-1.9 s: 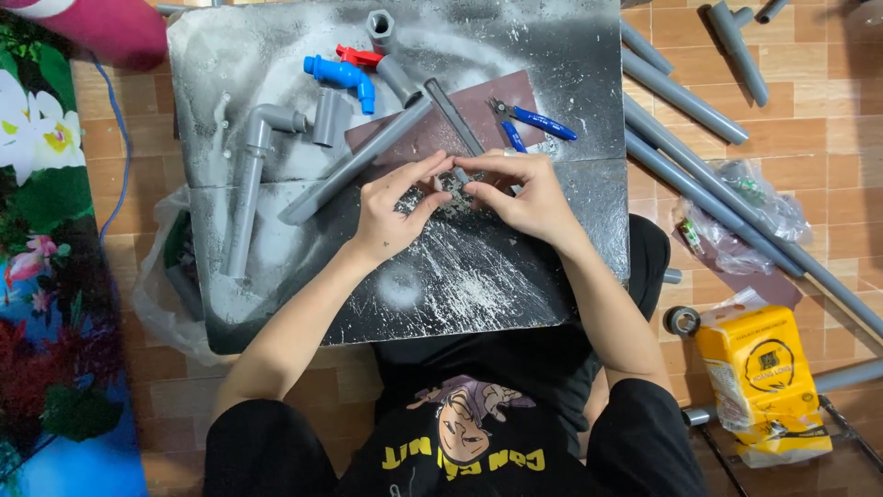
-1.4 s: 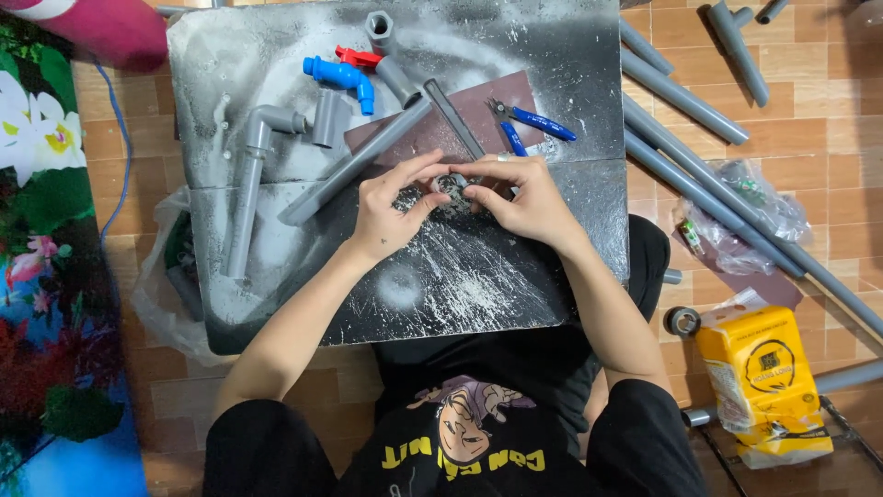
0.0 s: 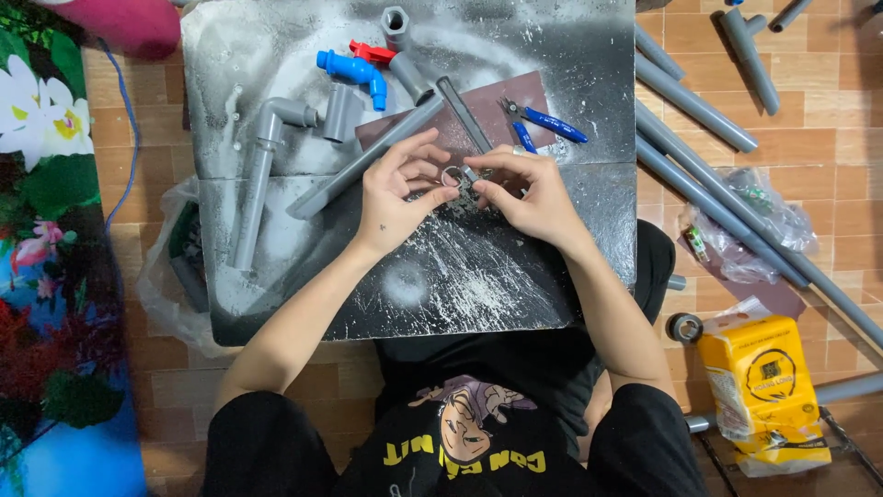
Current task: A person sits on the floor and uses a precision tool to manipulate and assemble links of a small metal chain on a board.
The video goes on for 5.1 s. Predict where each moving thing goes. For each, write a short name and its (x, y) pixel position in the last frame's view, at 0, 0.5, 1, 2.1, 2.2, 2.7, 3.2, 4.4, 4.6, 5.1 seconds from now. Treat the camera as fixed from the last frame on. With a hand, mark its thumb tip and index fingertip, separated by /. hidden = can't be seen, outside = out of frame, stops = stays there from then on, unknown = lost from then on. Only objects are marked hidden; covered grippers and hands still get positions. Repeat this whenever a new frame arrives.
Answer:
left hand: (455, 188)/(434, 131) (456, 191)/(438, 132) (458, 191)/(441, 134) (458, 191)/(451, 161) (459, 192)/(451, 160) (459, 192)/(460, 169) (456, 186)/(465, 182) (452, 178)/(445, 141) (467, 197)/(451, 148) (464, 184)/(450, 151)

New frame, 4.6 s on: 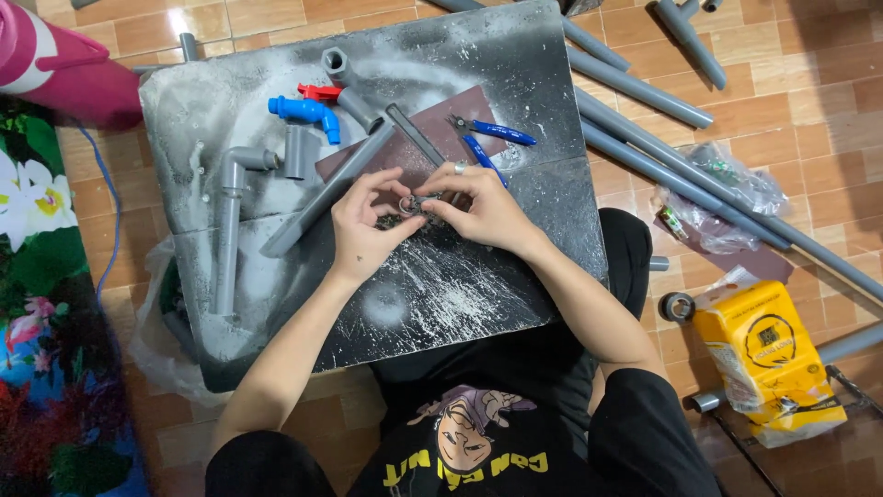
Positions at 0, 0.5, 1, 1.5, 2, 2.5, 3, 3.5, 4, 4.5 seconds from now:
left hand: (424, 213)/(400, 169) (417, 201)/(396, 172) (411, 200)/(393, 175) (422, 208)/(405, 185) (418, 211)/(409, 191) (418, 212)/(415, 193) (425, 208)/(420, 194) (430, 208)/(422, 191) (426, 203)/(419, 188) (424, 201)/(415, 183)

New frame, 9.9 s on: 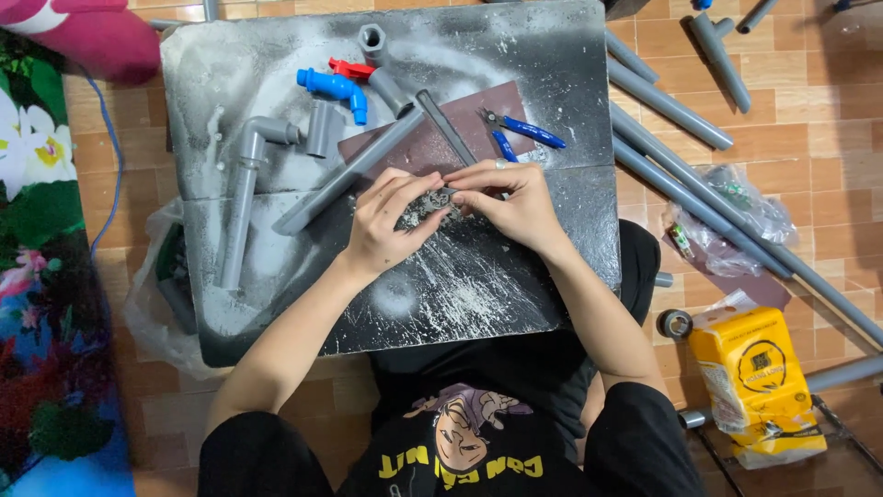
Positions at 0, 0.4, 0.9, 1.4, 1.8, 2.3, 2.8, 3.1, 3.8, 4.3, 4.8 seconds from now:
small gray plastic piece: (448, 192) (456, 176) (452, 184) (452, 185) (451, 184) (447, 187) (449, 184) (448, 187) (448, 186) (451, 178) (421, 174)
left hand: (443, 201)/(440, 176) (448, 199)/(443, 170) (448, 198)/(440, 171) (443, 198)/(435, 175) (442, 197)/(433, 172) (442, 196)/(433, 170) (442, 196)/(436, 174) (442, 196)/(436, 171) (443, 198)/(437, 171) (445, 199)/(437, 171) (420, 177)/(423, 169)
right hand: (450, 198)/(448, 187) (459, 187)/(459, 175) (451, 194)/(451, 180) (452, 196)/(451, 180) (453, 196)/(452, 181) (449, 197)/(449, 183) (451, 193)/(451, 180) (449, 196)/(449, 184) (451, 193)/(449, 182) (455, 187)/(456, 176) (459, 176)/(461, 154)

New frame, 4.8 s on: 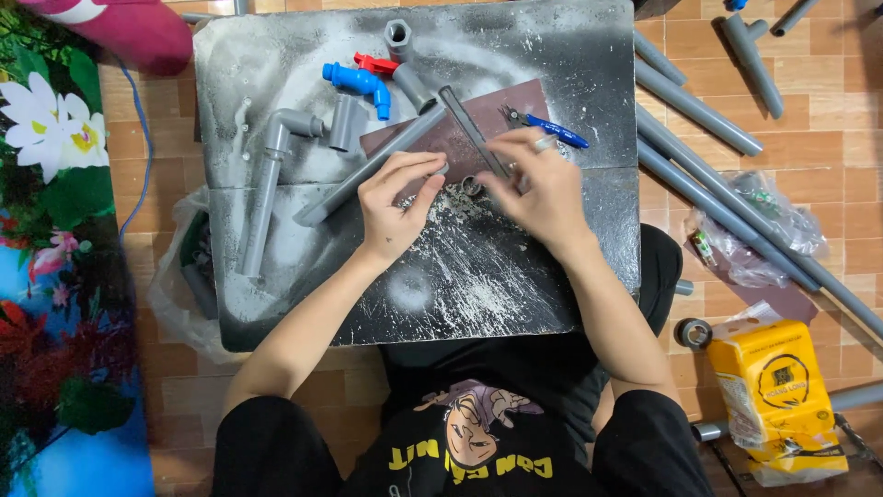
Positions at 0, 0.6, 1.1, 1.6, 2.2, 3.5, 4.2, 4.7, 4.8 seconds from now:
blue-handled flush cutters: (533, 126) (525, 158) (482, 190) (482, 192) (482, 198) (486, 197) stops
left hand: (442, 171)/(445, 162) (428, 165)/(438, 158) (441, 176)/(441, 168) (444, 178)/(446, 173) (442, 182)/(442, 180) (440, 181)/(443, 183) (440, 181)/(443, 183) (448, 189)/(450, 164) (452, 191)/(451, 167)
right hand: (480, 171)/(483, 150) (522, 170)/(507, 131) (464, 190)/(461, 199) (464, 191)/(463, 207) (465, 197)/(460, 195) (470, 197)/(462, 196) (468, 197)/(462, 198) (469, 199)/(466, 204) (471, 200)/(470, 203)

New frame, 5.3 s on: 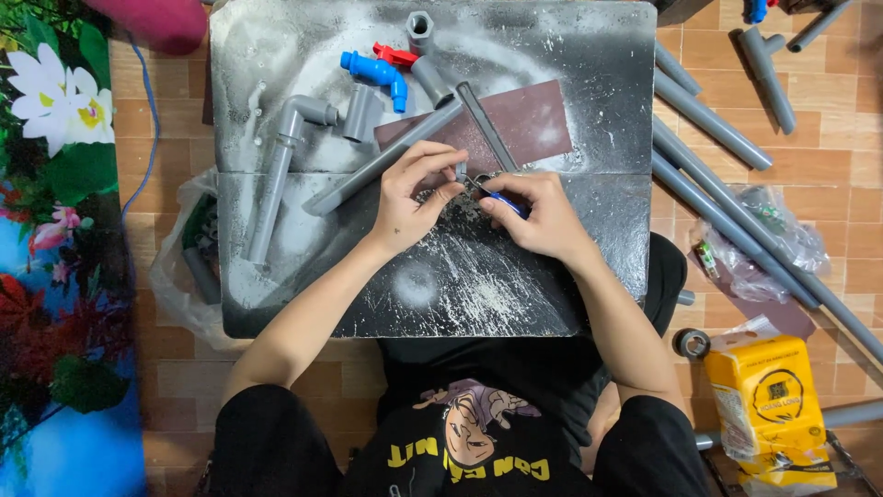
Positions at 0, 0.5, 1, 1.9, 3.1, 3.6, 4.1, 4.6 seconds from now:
left hand: (462, 179)/(466, 150) (463, 180)/(467, 151) (466, 181)/(467, 155) (465, 178)/(464, 151) (455, 170)/(458, 171) stops
right hand: (480, 198)/(476, 199) (481, 197)/(478, 200) (485, 195)/(479, 196) (488, 188)/(486, 199) (482, 194)/(475, 197) (480, 193)/(474, 194) (482, 189)/(480, 205) (486, 185)/(484, 215)

